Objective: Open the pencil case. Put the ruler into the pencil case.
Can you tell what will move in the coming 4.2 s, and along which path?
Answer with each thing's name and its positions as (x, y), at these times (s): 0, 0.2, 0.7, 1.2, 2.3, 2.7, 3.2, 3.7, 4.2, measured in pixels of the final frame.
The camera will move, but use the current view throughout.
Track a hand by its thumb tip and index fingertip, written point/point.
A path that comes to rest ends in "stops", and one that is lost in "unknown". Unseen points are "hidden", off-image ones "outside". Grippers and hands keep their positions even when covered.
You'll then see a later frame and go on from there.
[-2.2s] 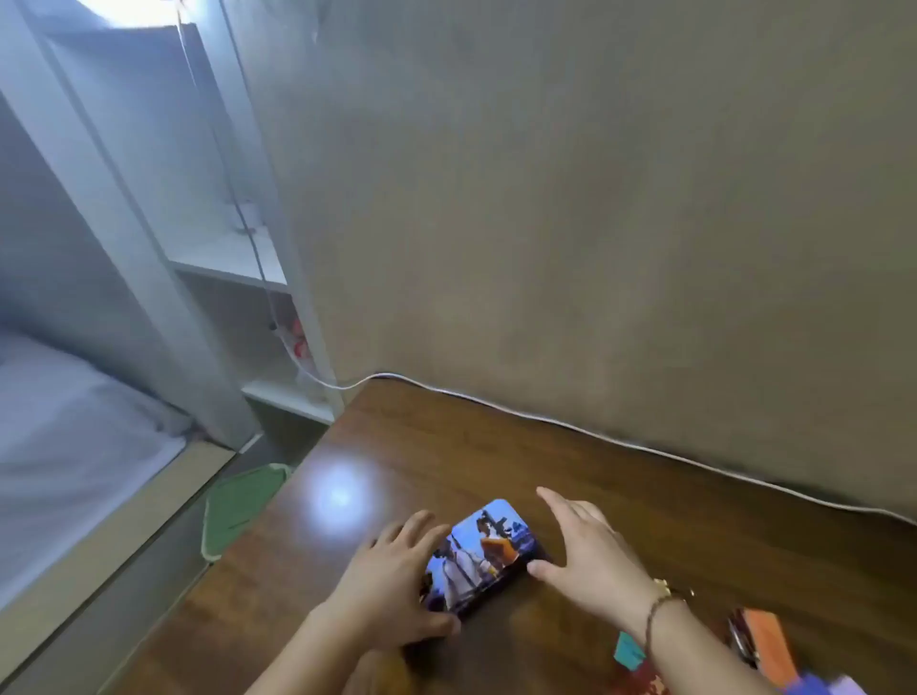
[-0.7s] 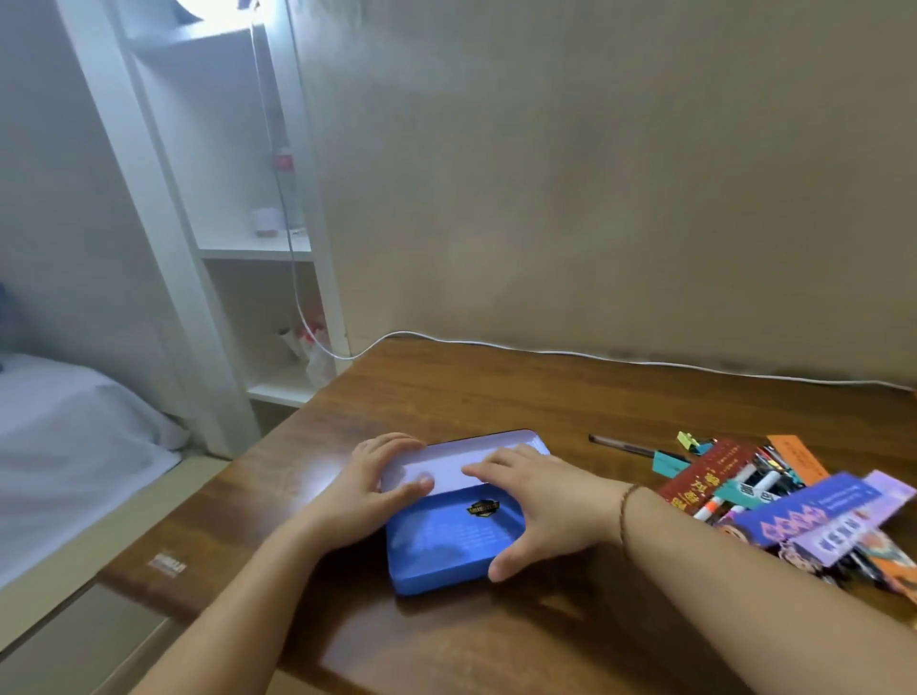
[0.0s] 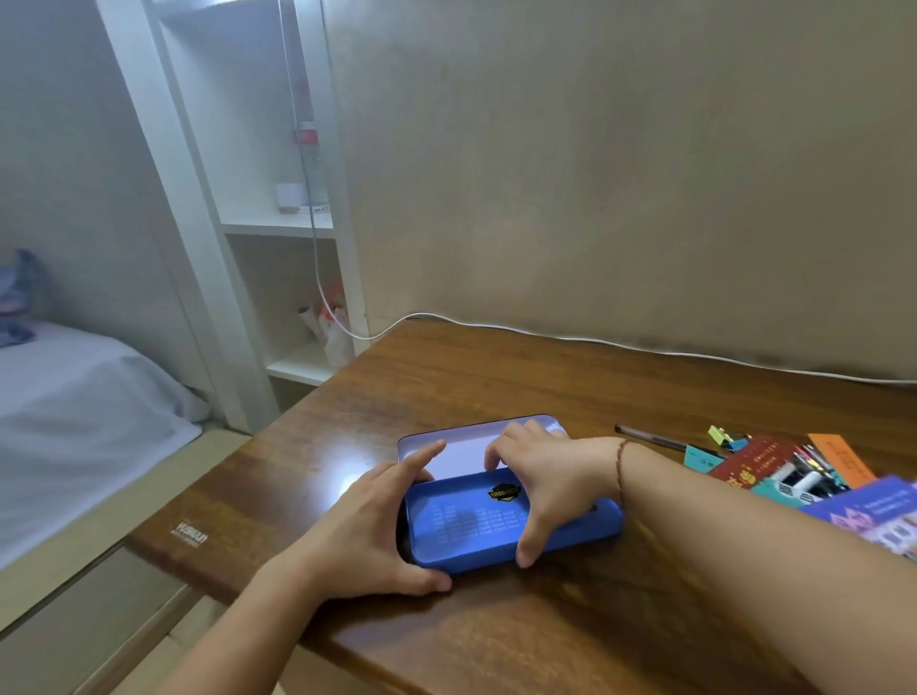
blue hinged pencil case: (487, 480) (488, 481) (478, 518) (531, 461) (571, 461) stops
blue pencil case tray: (509, 516) (511, 515) (525, 476) (599, 584) (730, 558) stops
dark red bookmark ruler: (745, 466) (745, 466) (745, 466) (745, 466) (825, 459) (752, 444) (702, 474) (704, 475) (754, 472)
blue bookmark ruler: (860, 512) (860, 512) (860, 512) (860, 512) (860, 512) (860, 512) (814, 534) (843, 473) (772, 511)
red bookmark ruler: hidden hidden hidden hidden hidden hidden hidden (841, 529) outside
left hand: (452, 584)/(448, 443) (452, 583)/(447, 440) (465, 551)/(442, 416) (469, 535)/(484, 439) (722, 431)/(749, 424) (759, 440)/(795, 441) (699, 440)/(741, 456) (700, 442)/(742, 460) (772, 462)/(799, 481)
right hand: (513, 559)/(483, 469) (512, 558)/(481, 467) (530, 531)/(519, 416) (586, 622)/(562, 515) (897, 453)/(905, 397) (776, 487)/(775, 489) (819, 511)/(818, 495) (873, 482)/(858, 471) (774, 488)/(777, 501)

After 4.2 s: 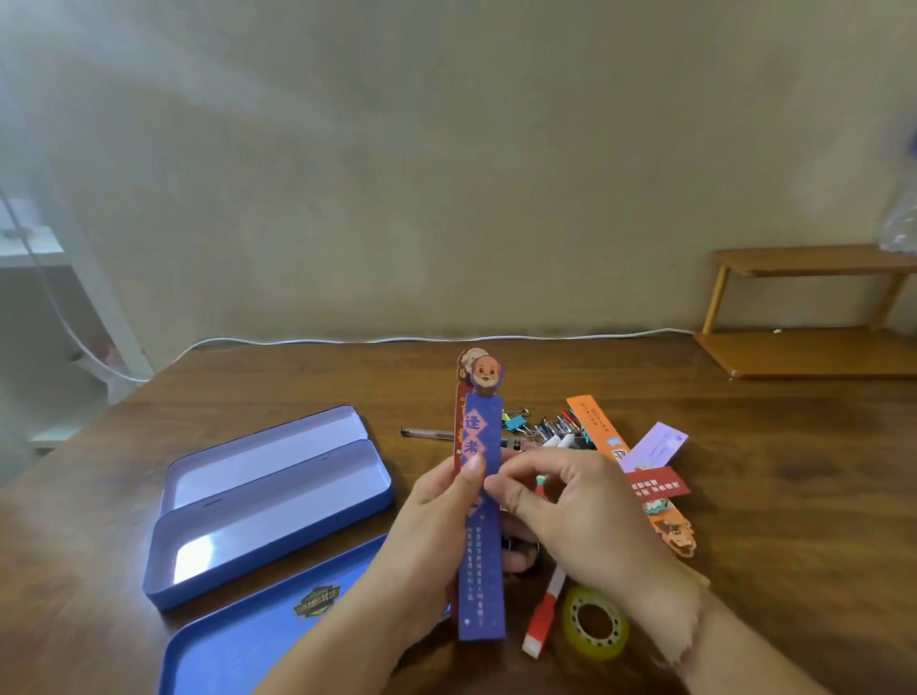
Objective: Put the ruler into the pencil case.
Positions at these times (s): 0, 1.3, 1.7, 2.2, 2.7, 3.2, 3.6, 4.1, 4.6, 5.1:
blue bookmark ruler: (481, 502) (452, 480) (454, 464) (431, 443) hidden hidden hidden hidden hidden hidden
red bookmark ruler: (638, 484) (486, 488) (479, 497) (452, 483) (471, 466) (412, 431) hidden hidden hidden hidden
lilac bookmark ruler: (642, 461) (642, 461) (614, 513) (594, 480) (507, 496) (432, 480) (491, 553) hidden hidden hidden
teal bookmark ruler: (536, 477) (536, 477) (536, 477) (536, 477) (542, 478) (548, 479) (499, 577) (491, 544) (471, 532) (442, 638)
orange bookmark ruler: (628, 466) (628, 466) (628, 466) (628, 466) (628, 466) (628, 466) (628, 466) (628, 466) (638, 426) (516, 553)
left hand: (487, 447)/(519, 458) (481, 449)/(502, 470) (485, 463)/(510, 473) (468, 445)/(491, 470) (511, 469)/(511, 457) (450, 448)/(475, 459) (500, 475)/(541, 533) (534, 529)/(557, 536) (498, 450)/(556, 509) (533, 559)/(568, 548)
right hand: (482, 477)/(488, 489) (501, 501)/(504, 480) (588, 467)/(568, 433) (617, 476)/(637, 476) (511, 465)/(509, 477) (566, 474)/(574, 466) (551, 492)/(532, 483) (598, 414)/(591, 371) (664, 434)/(645, 407) (537, 491)/(524, 455)

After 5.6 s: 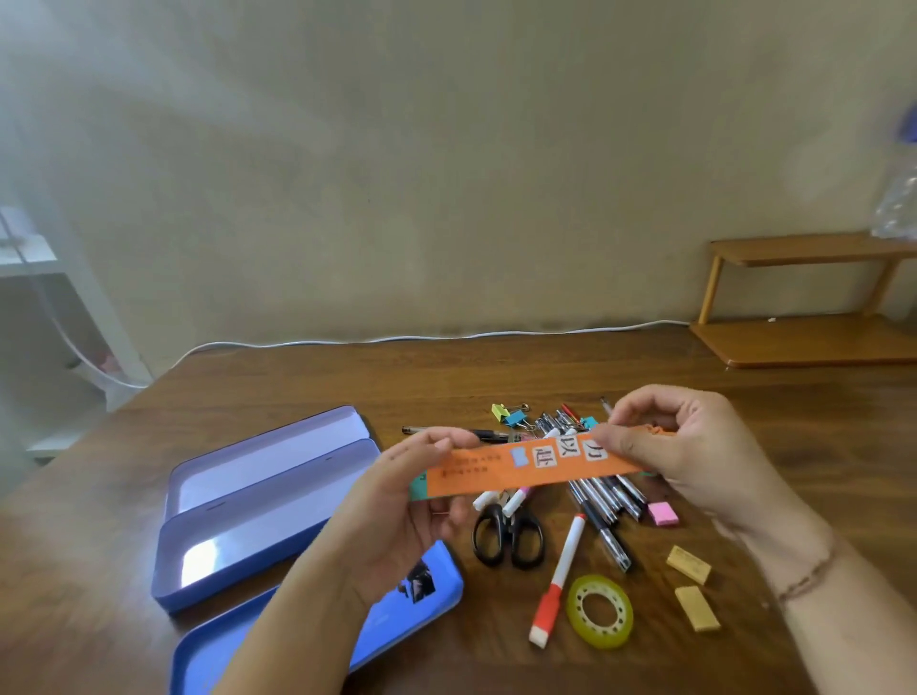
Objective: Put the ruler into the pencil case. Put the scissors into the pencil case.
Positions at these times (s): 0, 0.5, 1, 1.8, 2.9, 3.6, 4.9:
orange bookmark ruler: (537, 459) (515, 458) (489, 464) (246, 512) (257, 513) (287, 497) (295, 499)
black-handled scissors: (509, 530) (509, 530) (509, 530) (509, 530) (509, 530) (509, 530) (277, 458)
left hand: (472, 453)/(486, 451) (449, 433)/(468, 453) (422, 488)/(421, 437) (194, 555)/(212, 471) (229, 589)/(238, 498) (226, 597)/(239, 550) (162, 488)/(174, 481)
right hand: (585, 439)/(604, 432) (556, 471)/(562, 446) (540, 494)/(540, 471) (294, 499)/(290, 477) (282, 504)/(305, 491) (519, 521)/(478, 502) (254, 471)/(224, 454)

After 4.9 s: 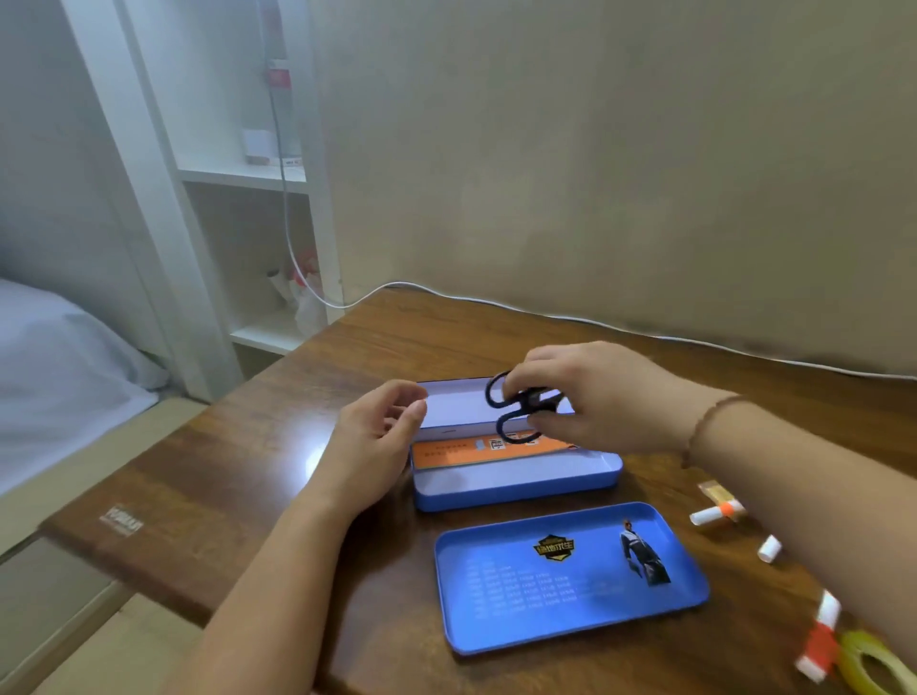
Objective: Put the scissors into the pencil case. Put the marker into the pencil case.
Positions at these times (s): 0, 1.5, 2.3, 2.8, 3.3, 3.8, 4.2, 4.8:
black-handled scissors: (533, 407) (462, 470) (476, 473) stops
white marker with red cap: (821, 633) (821, 633) (821, 633) (821, 633) (799, 568) (554, 430) (465, 435) (472, 439)
left hand: (422, 402)/(432, 399) (476, 510)/(483, 435) (530, 465)/(518, 408) (805, 565)/(784, 527) (768, 533)/(764, 526) (498, 405)/(510, 406) (438, 417)/(449, 412) (444, 425)/(452, 417)
right hand: (524, 413)/(497, 390) (486, 458)/(466, 456) (840, 553)/(815, 534) (871, 532)/(851, 514) (823, 563)/(826, 560) (620, 440)/(612, 437) (506, 424)/(497, 423) (709, 426)/(691, 417)

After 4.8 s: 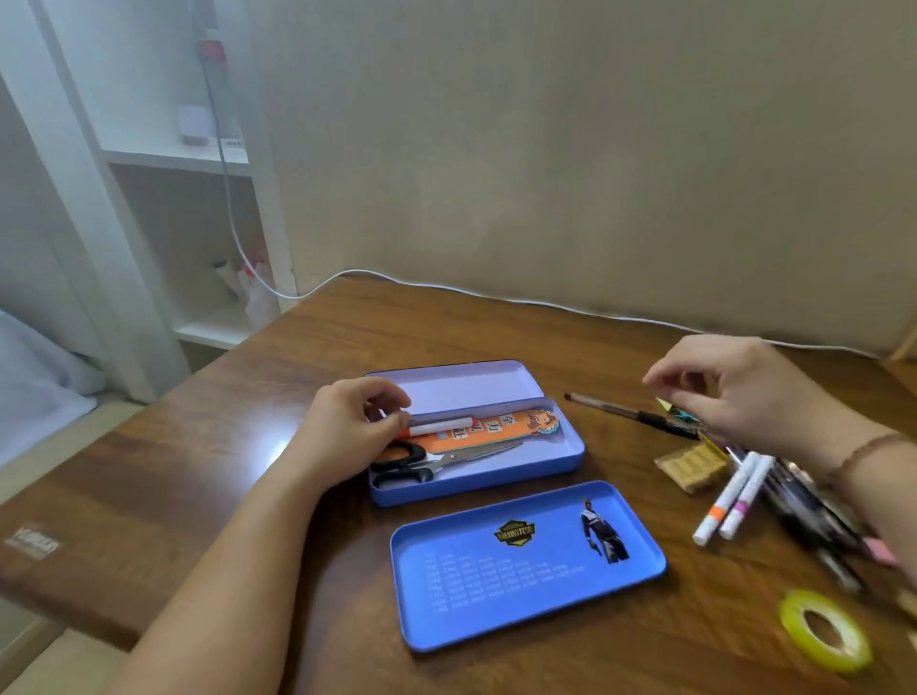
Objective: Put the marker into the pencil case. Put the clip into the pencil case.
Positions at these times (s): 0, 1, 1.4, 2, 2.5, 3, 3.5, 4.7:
white marker with pink band: (747, 496) (545, 413) (445, 437) (469, 430) (475, 431) (505, 423) stops
white marker with orange band: (726, 497) (726, 497) (726, 497) (726, 497) (734, 503) (478, 431) (470, 437) (508, 431)
left hand: (401, 415)/(409, 407) (416, 422)/(426, 417) (414, 421)/(423, 418) (426, 420)/(433, 416) (440, 430)/(459, 424) (411, 416)/(433, 413) (422, 431)/(441, 433) (475, 488)/(476, 435)
right hand: (664, 402)/(647, 394) (575, 425)/(547, 415) (466, 426)/(453, 431) (675, 437)/(663, 428) (740, 503)/(740, 496) (520, 437)/(515, 443) (482, 425)/(476, 425) (785, 452)/(791, 443)

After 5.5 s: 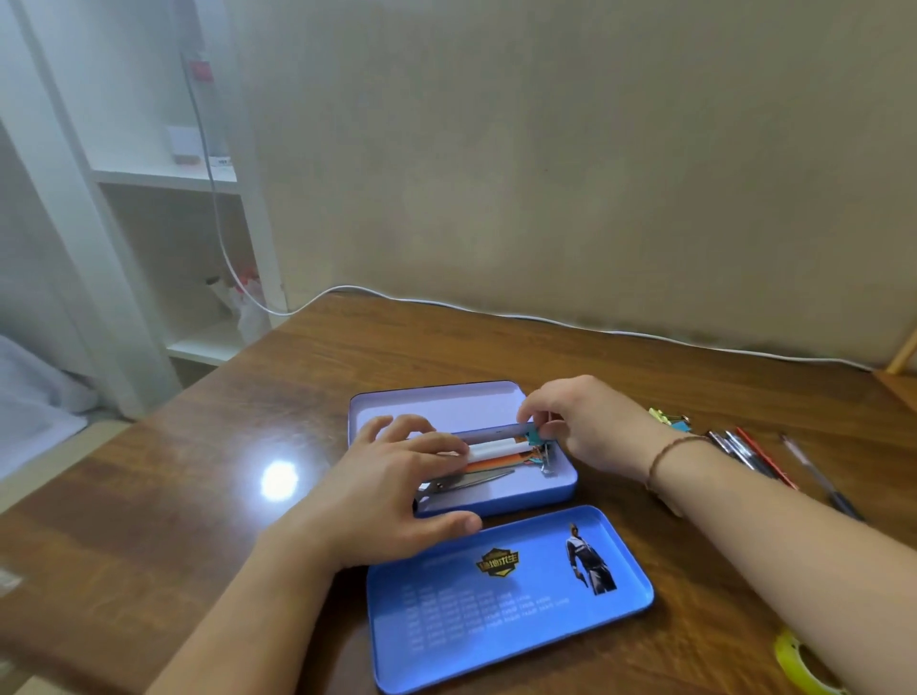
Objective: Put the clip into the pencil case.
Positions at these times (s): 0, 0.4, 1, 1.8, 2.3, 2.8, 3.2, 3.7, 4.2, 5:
teal binder clip: (679, 426) (679, 426) (679, 426) (673, 427) (671, 398) (537, 480) (542, 485) (548, 481) stops
yellow binder clip: (658, 416) (658, 416) (658, 416) (658, 416) (658, 416) (658, 416) (658, 416) (658, 416) (658, 416) (563, 408)
left hand: (482, 519)/(479, 458) (477, 515)/(478, 456) (470, 508)/(473, 458) (471, 514)/(478, 459) (472, 508)/(476, 460) (473, 506)/(476, 459) (472, 508)/(477, 459) (471, 508)/(477, 460) (457, 524)/(471, 461) (459, 520)/(474, 465)
right hand: (545, 429)/(512, 418) (530, 416)/(509, 413) (528, 432)/(514, 431) (666, 412)/(674, 417) (669, 398)/(660, 379) (555, 489)/(531, 476) (537, 503)/(518, 475) (552, 512)/(529, 474) (644, 384)/(617, 368) (560, 403)/(571, 414)

